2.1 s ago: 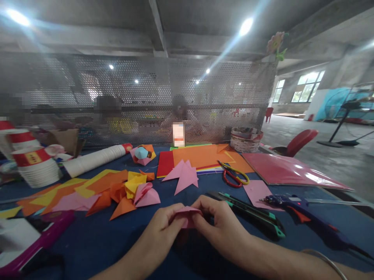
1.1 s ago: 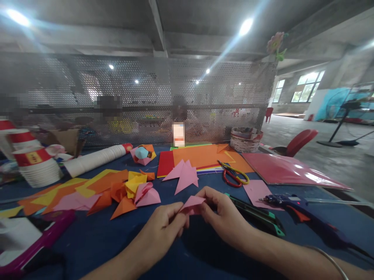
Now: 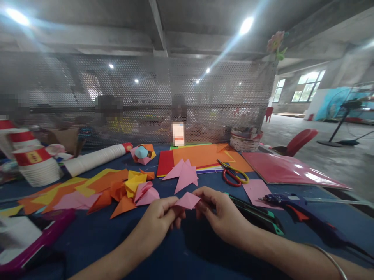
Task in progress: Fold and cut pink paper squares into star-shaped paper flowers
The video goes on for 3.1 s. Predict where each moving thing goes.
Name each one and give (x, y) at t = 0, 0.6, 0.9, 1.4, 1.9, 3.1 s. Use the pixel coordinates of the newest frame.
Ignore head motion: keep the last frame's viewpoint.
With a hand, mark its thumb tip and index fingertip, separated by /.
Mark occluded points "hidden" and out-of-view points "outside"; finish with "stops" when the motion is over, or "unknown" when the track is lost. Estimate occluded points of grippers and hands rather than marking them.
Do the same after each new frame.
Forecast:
small folded pink paper piece: (188, 201) (188, 196) (188, 195) (184, 206) (185, 209) (185, 210)
left hand: (184, 204)/(185, 217) (183, 197)/(183, 213) (184, 197)/(183, 213) (187, 201)/(191, 205) (187, 209)/(191, 214) (186, 209)/(181, 224)
right hand: (195, 200)/(190, 202) (198, 198)/(191, 197) (199, 195)/(192, 188) (193, 211)/(186, 197) (194, 210)/(185, 198) (194, 212)/(196, 223)

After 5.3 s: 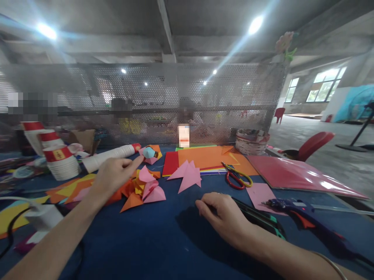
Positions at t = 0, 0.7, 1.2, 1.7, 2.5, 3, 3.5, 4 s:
creased pink paper square: (189, 178) (191, 177) (190, 184) (189, 196) (188, 201) (185, 209) (186, 209) (186, 202)
left hand: (144, 160)/(129, 178) (193, 170)/(190, 166) unknown
right hand: (198, 201)/(205, 217) (198, 206)/(208, 219) (202, 197)/(208, 207) (198, 198)/(202, 211) (201, 203)/(207, 212) (202, 210)/(206, 222) (199, 213)/(205, 224) (197, 216)/(202, 226)

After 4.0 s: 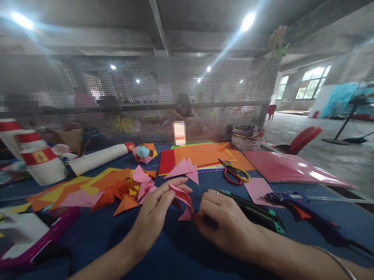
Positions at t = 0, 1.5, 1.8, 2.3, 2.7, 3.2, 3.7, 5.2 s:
creased pink paper square: (185, 201) (178, 215) (177, 219) (183, 201) (188, 198) (188, 197) (190, 206) (180, 189)
left hand: (174, 187)/(188, 187) (185, 185)/(183, 191) (188, 188)/(184, 190) (193, 207)/(192, 194) (188, 206)/(193, 190) (187, 210)/(194, 188) (184, 206)/(185, 175) (183, 188)/(180, 180)
right hand: (197, 215)/(203, 225) (196, 217)/(191, 220) (193, 225)/(190, 225) (192, 214)/(193, 217) (210, 202)/(200, 208) (210, 193)/(201, 199) (202, 209)/(202, 211) (219, 174)/(221, 171)

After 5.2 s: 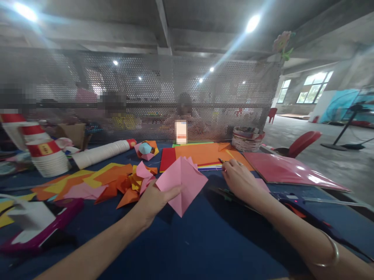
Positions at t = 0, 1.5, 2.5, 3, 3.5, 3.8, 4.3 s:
creased pink paper square: (182, 185) (176, 177) stops
scissors with red and yellow handles: (233, 170) (213, 181) stops
left hand: (185, 184)/(182, 177) (180, 179)/(170, 175) (177, 179)/(166, 176) (178, 179)/(167, 176) stops
right hand: (219, 173)/(221, 170) (206, 184)/(212, 172) (206, 185)/(212, 176) (208, 183)/(212, 176) (208, 185)/(213, 178) stops

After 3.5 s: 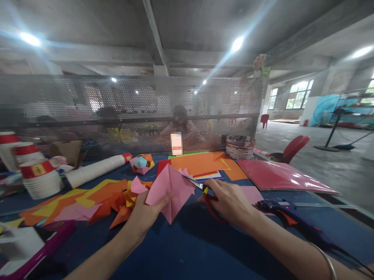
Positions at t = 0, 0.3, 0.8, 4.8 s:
creased pink paper square: (170, 192) (170, 192) (170, 193) (176, 201)
left hand: (171, 193)/(161, 190) (172, 193)/(162, 191) (173, 193)/(163, 190) (179, 198)/(171, 193)

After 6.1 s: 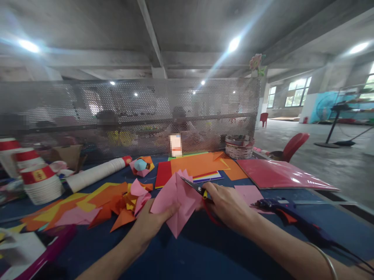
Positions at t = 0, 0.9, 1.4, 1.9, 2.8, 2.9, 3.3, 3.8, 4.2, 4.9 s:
creased pink paper square: (176, 203) (170, 221) (172, 221) (171, 223) (169, 224) (169, 225) (169, 225) (169, 228) stops
scissors with red and yellow handles: (205, 195) (201, 209) (201, 207) (201, 210) stops
left hand: (181, 200)/(172, 197) (175, 198)/(178, 197) (175, 195)/(173, 202) (176, 197)/(172, 207) (175, 199)/(168, 211) (175, 199)/(157, 214) (175, 200)/(155, 213) (177, 199)/(154, 213) (173, 195)/(173, 204) (173, 193)/(171, 201)
right hand: (206, 197)/(204, 192) (201, 212)/(199, 207) (200, 213)/(201, 206) (195, 222)/(200, 208) (202, 214)/(199, 209) (202, 215)/(200, 210) (196, 218)/(200, 209) (197, 218)/(198, 209) (200, 216)/(198, 210) (192, 224)/(198, 213)

